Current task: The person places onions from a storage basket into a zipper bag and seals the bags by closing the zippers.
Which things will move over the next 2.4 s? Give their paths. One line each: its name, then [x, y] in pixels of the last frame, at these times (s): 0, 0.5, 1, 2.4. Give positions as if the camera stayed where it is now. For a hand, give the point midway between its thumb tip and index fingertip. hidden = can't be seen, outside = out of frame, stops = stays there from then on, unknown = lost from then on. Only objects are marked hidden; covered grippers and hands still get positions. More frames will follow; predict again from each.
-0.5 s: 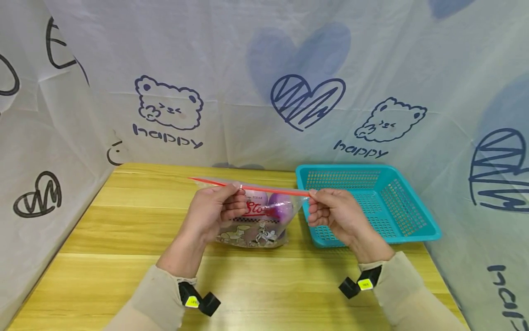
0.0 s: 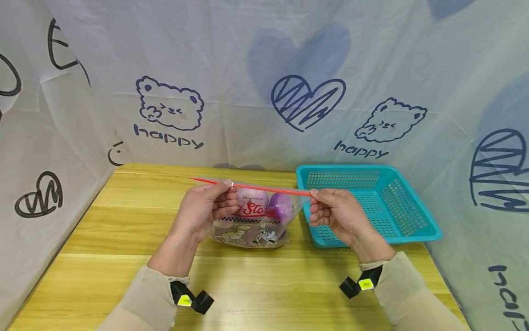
Toy Story zipper bag of onions: [250, 218] [249, 217] [251, 218] [234, 219]
left hand: [231, 186] [223, 184] [211, 180] [194, 169]
right hand: [307, 196] [308, 195] [311, 195] [278, 171]

